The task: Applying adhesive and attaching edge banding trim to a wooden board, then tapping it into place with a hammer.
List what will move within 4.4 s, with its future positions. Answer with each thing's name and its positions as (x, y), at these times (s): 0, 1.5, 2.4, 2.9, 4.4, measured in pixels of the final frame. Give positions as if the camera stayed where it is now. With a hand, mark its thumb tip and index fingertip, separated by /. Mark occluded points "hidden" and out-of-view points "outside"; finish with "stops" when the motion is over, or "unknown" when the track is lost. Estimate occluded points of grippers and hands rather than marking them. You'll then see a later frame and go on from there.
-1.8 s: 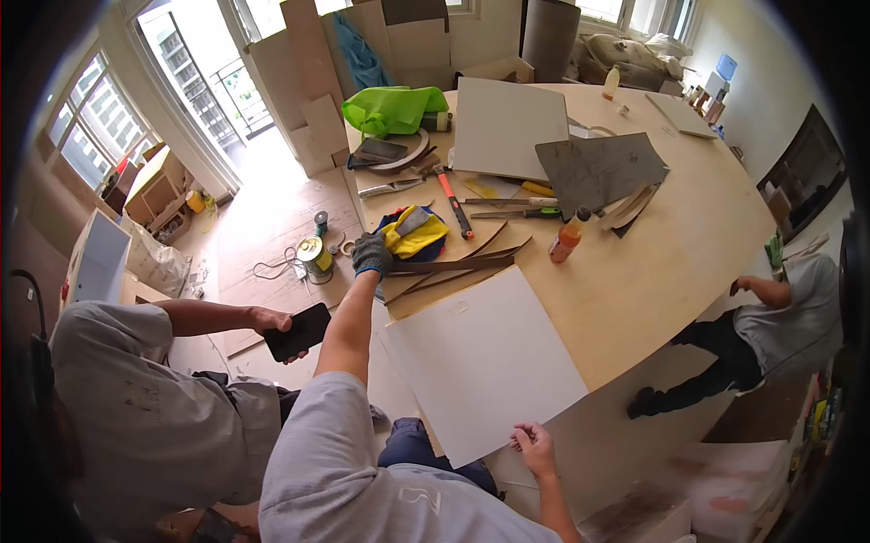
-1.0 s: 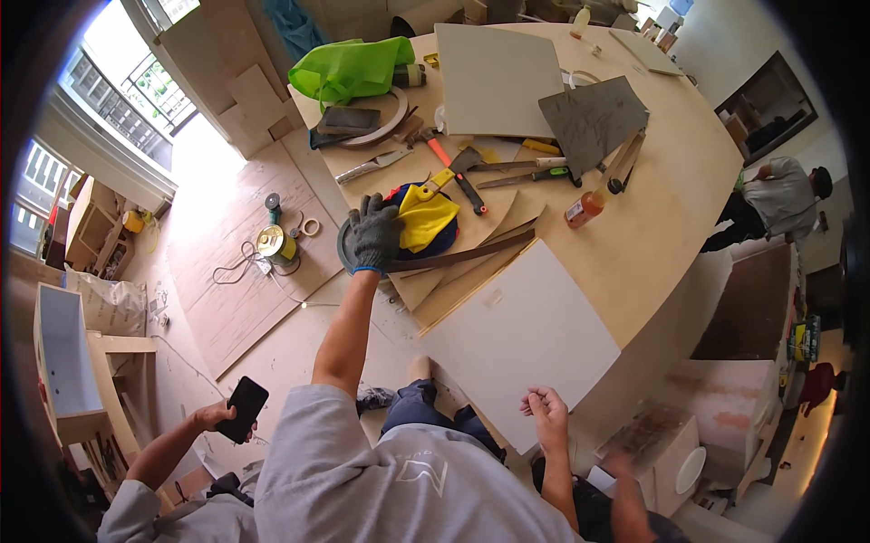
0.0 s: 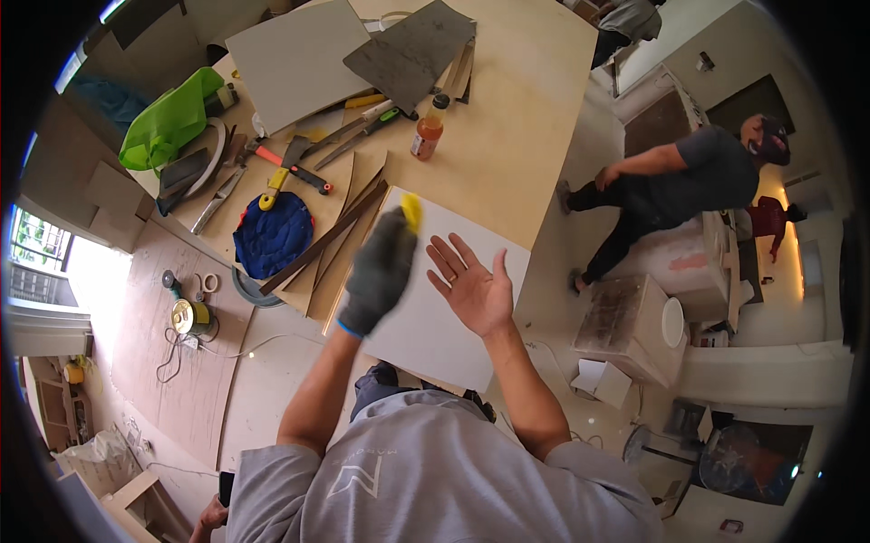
yellow cloth: (411, 212) (477, 285) (501, 297) (515, 304) (354, 327)
blue and red cloth: (272, 235) (273, 230) (489, 315) (515, 344) (370, 317)
grey work glove with blue cuff: (379, 271) (232, 243) (411, 360) (459, 387) (444, 389)
left hand: (411, 235)/(406, 217) (256, 222)/(236, 217) (448, 335)/(430, 293) (500, 355)/(481, 331) (456, 364)/(422, 355)
right hand: (509, 243)/(451, 231) (496, 278)/(481, 270) (499, 296)/(471, 286) (499, 344)/(491, 319) (383, 314)/(360, 310)

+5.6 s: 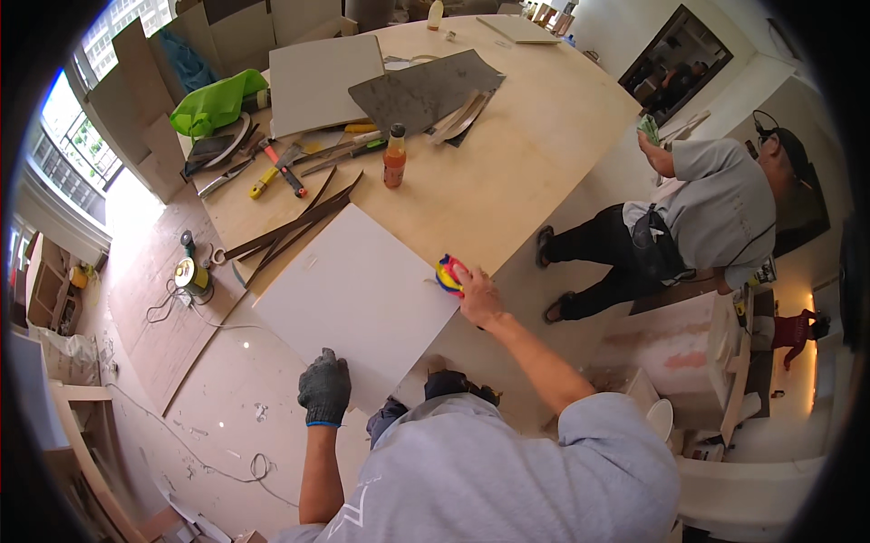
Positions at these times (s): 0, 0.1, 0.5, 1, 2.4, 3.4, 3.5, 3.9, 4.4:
yellow cloth: (446, 277) (425, 264) (356, 277) (361, 291) (425, 176) (369, 263) (361, 278) (320, 213) (312, 188)
blue and red cloth: (457, 273) (434, 258) (365, 269) (367, 280) (442, 208) (342, 261) (331, 272) (309, 186) (284, 197)
grey work glove with blue cuff: (325, 387) (324, 390) (326, 392) (343, 396) (395, 358) (367, 307) (349, 315) (293, 215) (420, 309)
left hand: (341, 362)/(329, 357) (338, 363)/(325, 356) (334, 364)/(315, 357) (342, 369)/(323, 360) (396, 316)/(374, 318) (365, 254)/(330, 265) (346, 262)/(323, 272) (322, 194)/(294, 184) (412, 281)/(393, 266)
right hand: (462, 288)/(456, 260) (443, 277)/(434, 247) (377, 276)/(366, 267) (384, 284)/(367, 277) (445, 197)/(433, 198) (420, 215)/(395, 251) (446, 233)/(426, 263) (470, 261)/(459, 266) (456, 155)/(450, 142)

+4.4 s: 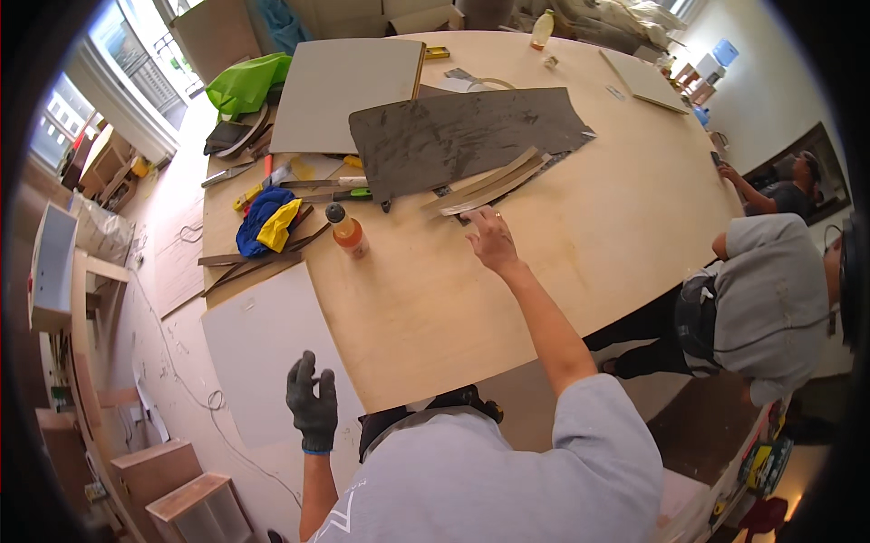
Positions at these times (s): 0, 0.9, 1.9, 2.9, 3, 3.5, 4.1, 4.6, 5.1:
smudged grey laminate sheet: (465, 138) (465, 138) (486, 95) (487, 109) stops
bundle of tan edge banding strips: (489, 185) (496, 191) (513, 198) (512, 192) (512, 191) (501, 191) stops
tan edge banding strip: hidden hidden (466, 176) (466, 176) (466, 176) (466, 179) (450, 171) (432, 294) (388, 410)
grey work glove with blue cuff: (313, 403) (414, 305) (369, 111) (416, 233) (414, 237) (396, 207) (388, 228) (367, 413) (327, 497)
left hand: (325, 370)/(308, 351) (445, 285)/(418, 252) (394, 75)/(391, 71) (453, 213)/(435, 204) (455, 220)/(436, 215) (407, 192)/(408, 183) (409, 204)/(404, 205) (386, 372)/(370, 350) (345, 472)/(328, 455)
right hand: (472, 230)/(469, 212) (480, 232)/(468, 226) (494, 247)/(481, 243) (481, 234)/(469, 227) (481, 235)/(468, 228) (480, 234)/(465, 224) (482, 225)/(482, 193) (438, 303)/(413, 284) (436, 353)/(418, 341)

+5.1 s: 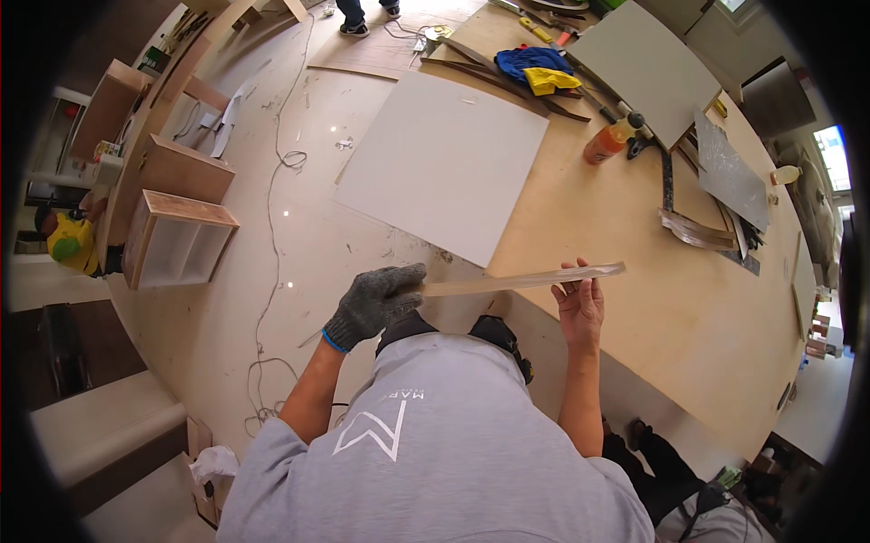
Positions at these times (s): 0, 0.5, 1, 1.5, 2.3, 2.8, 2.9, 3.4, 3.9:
tan edge banding strip: (517, 281) (436, 299) (409, 264) (407, 251) (444, 174) (542, 173) (558, 188) (583, 223) (583, 223)
grey work glove with blue cuff: (372, 304) (329, 289) (323, 262) (322, 239) (313, 233) (328, 257) (337, 257) (412, 215) (431, 233)
left hand: (417, 298)/(418, 268) (355, 272)/(362, 257) (340, 234)/(344, 228) (342, 213)/(348, 214) (333, 205)/(349, 201) (346, 227)/(362, 214) (357, 227)/(373, 214) (444, 178)/(469, 196) (476, 207)/(506, 215)
right hand: (587, 278)/(580, 257) (510, 312)/(509, 300) (496, 283)/(503, 281) (490, 270)/(509, 272) (529, 220)/(541, 218) (587, 252)/(591, 247) (594, 263)/(599, 258) (593, 301)/(614, 306) (511, 203)/(508, 209)

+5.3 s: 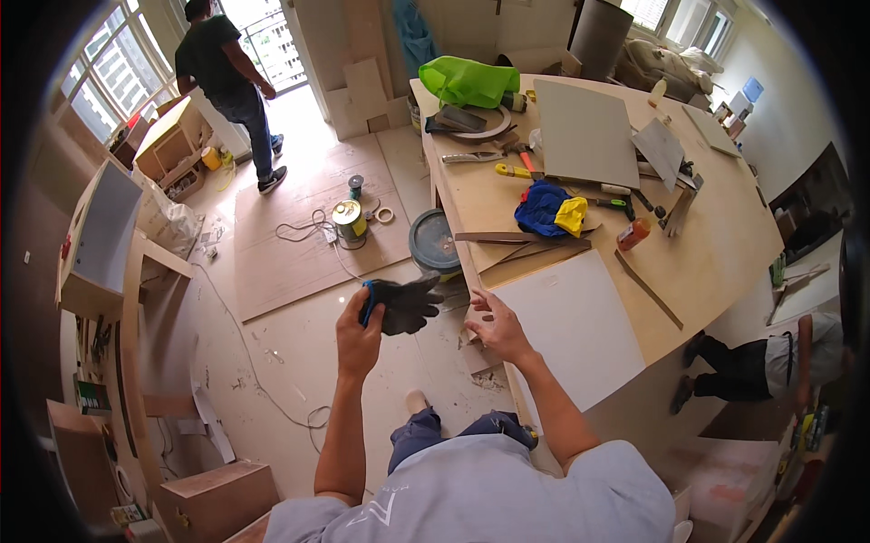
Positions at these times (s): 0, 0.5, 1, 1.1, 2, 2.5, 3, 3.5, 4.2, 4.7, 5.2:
tan edge banding strip: (648, 291) (648, 291) (648, 291) (648, 291) (648, 291) (648, 291) (648, 291) (648, 291) (648, 291) (629, 282) (640, 300)
grey work glove with blue cuff: (401, 304) (288, 295) (343, 171) (352, 154) hidden hidden hidden hidden hidden hidden hidden
left hand: (380, 302)/(373, 287) (274, 284)/(272, 274) (321, 165)/(323, 159) (329, 146)/(331, 140) (388, 151)/(391, 155) (429, 258)/(454, 238) (421, 319)/(432, 307) (474, 360)/(475, 354) (447, 352)/(447, 353) (442, 402)/(432, 394) (497, 342)/(484, 331)
right hand: (466, 320)/(476, 284) (457, 200)/(470, 168) (452, 139)/(460, 110) (454, 144)/(457, 117) (433, 142)/(444, 111) (439, 242)/(421, 230) (545, 424)/(545, 416) (612, 428)/(610, 423) (653, 338)/(653, 332) (649, 321)/(649, 313) (638, 339)/(641, 331)

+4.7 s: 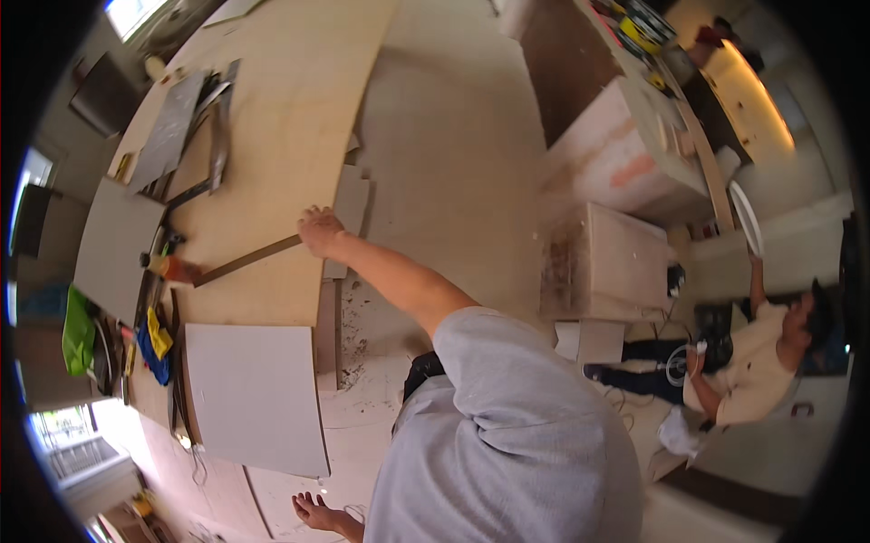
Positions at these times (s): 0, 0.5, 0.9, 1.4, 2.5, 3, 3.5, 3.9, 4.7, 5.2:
tan edge banding strip: (253, 257) (279, 246) (317, 312) (366, 424) (341, 382) (335, 387) (345, 407) (334, 412) (349, 403) (344, 395)
left hand: (292, 492)/(289, 489) (246, 446)/(240, 443) (268, 393)/(270, 366) (303, 459)/(294, 442) (341, 450)/(343, 442) (332, 458)/(334, 450) (329, 467)/(332, 460) (310, 465)/(312, 457) (345, 469)/(343, 463) (335, 459)/(333, 453)
right hand: (318, 232)/(315, 223) (333, 254)/(329, 243) (407, 325)/(398, 307) (446, 376)/(429, 365) (336, 298)/(341, 287) (325, 308)/(318, 297) (354, 323)/(352, 317) (350, 332)/(347, 322) (353, 316)/(342, 297) (347, 302)/(344, 289)

